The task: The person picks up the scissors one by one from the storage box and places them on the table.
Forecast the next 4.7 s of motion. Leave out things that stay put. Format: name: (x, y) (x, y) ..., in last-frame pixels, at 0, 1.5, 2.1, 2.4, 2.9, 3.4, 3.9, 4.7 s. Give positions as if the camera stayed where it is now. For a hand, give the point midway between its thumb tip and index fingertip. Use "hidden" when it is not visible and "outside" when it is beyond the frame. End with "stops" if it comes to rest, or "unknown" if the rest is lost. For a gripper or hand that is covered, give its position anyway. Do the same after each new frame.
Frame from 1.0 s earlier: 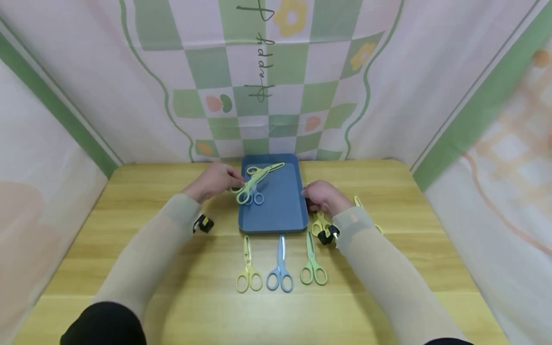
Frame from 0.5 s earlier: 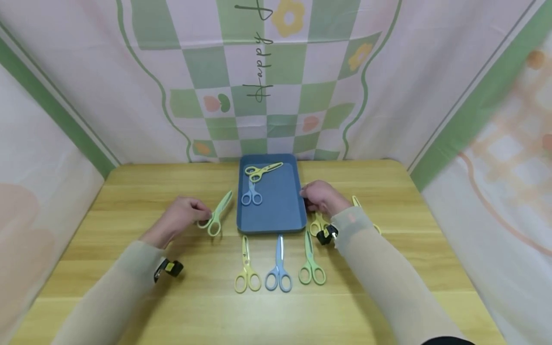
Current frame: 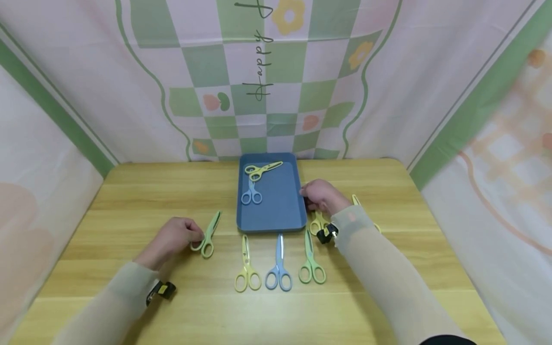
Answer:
green scissors: (209, 237) (218, 241) stops
left hand: (213, 237) (223, 244) (248, 191) (267, 176) (272, 171) (272, 174) stops

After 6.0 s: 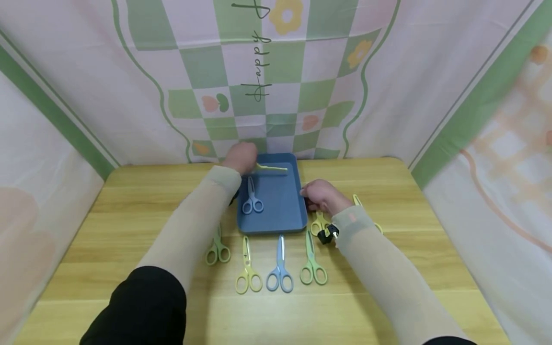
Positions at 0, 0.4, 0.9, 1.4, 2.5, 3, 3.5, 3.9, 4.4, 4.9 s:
yellow scissors: (263, 168) (261, 167) (259, 168) (256, 174) (201, 214) (186, 238) (188, 243) (189, 247) stops
left hand: (263, 163) (261, 164) (257, 171) (253, 178) (201, 223) (186, 246) (185, 253) (185, 259) (196, 217) (240, 184)

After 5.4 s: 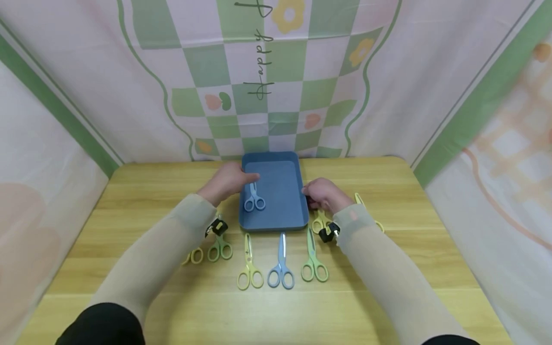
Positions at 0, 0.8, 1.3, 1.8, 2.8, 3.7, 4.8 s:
blue scissors: (254, 195) (254, 196) (255, 197) (260, 194) (265, 192) (266, 188) (273, 190)
left hand: (264, 181) (276, 188) (277, 192) (280, 190) (277, 189) (270, 188) (277, 191)

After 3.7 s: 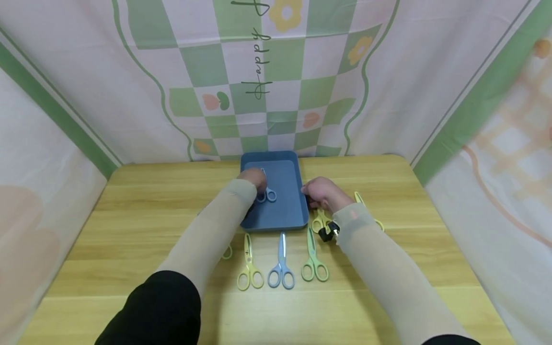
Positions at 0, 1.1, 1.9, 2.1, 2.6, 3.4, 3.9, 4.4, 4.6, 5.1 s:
blue scissors: (266, 188) (272, 189) (272, 192) (270, 193) (253, 188) (204, 193) (178, 211) (159, 232) (160, 237) (164, 240)
left hand: (269, 188) (277, 190) (276, 190) (273, 191) (255, 187) (206, 194) (180, 215) (161, 237) (160, 242) (165, 245)

